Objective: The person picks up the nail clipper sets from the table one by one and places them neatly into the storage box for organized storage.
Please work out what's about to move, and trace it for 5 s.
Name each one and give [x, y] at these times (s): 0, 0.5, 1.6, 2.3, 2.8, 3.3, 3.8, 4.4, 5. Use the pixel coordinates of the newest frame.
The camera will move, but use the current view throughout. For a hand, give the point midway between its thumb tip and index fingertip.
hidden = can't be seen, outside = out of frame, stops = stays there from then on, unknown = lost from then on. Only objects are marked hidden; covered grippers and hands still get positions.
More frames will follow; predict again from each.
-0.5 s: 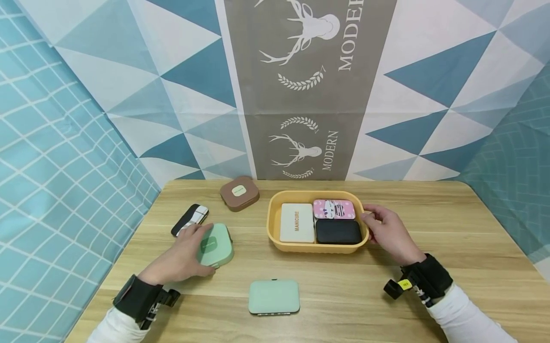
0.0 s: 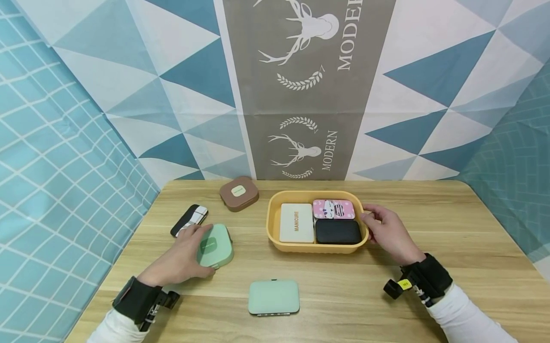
mint green square nail clipper case: [212, 246] [213, 245] [221, 233] [235, 221] [253, 217] [263, 216] [272, 216] [281, 216] [288, 216]
left hand: [208, 249] [207, 248] [214, 235] [229, 224] [246, 218] [257, 218] [265, 216] [275, 216] [283, 217]

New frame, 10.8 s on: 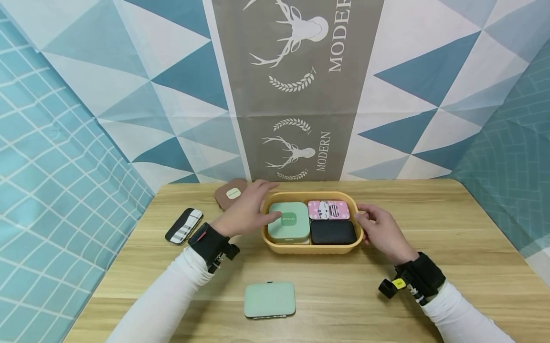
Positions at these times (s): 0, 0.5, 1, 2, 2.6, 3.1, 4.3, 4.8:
left hand: [275, 200] [257, 192] [242, 195] [235, 192] [233, 195] stops

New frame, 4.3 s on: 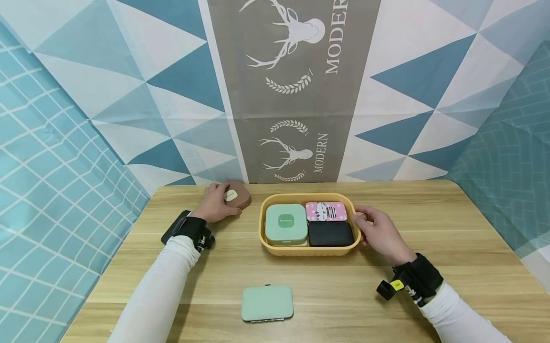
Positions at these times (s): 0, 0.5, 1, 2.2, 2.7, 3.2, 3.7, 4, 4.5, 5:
brown square nail clipper case: [232, 196] [232, 196] [232, 195] [233, 192] [236, 190] [245, 189] [252, 190] [257, 191] [269, 192] [282, 194]
left hand: [228, 197] [228, 197] [228, 196] [229, 193] [232, 192] [240, 191] [247, 192] [253, 193] [265, 196] [278, 197]

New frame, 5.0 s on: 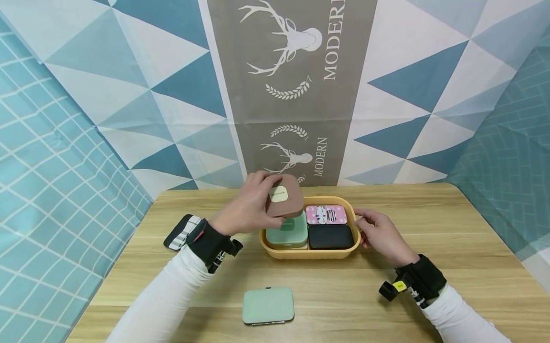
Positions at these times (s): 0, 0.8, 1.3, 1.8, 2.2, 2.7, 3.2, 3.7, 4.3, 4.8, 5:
brown square nail clipper case: [282, 196] [302, 200] [313, 205] [320, 208] [327, 212] [330, 215] [334, 217] stops
left hand: [278, 199] [298, 204] [309, 208] [317, 210] [323, 215] [327, 216] [331, 219] [333, 221] stops

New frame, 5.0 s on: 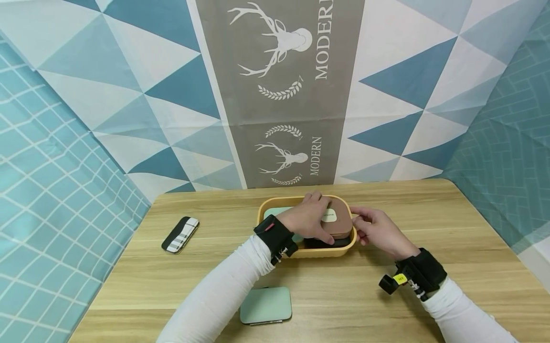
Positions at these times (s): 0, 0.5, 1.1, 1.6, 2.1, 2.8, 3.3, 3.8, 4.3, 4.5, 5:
left hand: [329, 223] [330, 222] [331, 222] [328, 216] [319, 212] [302, 213] [290, 216] [276, 222] [267, 238] [264, 245] [259, 263]

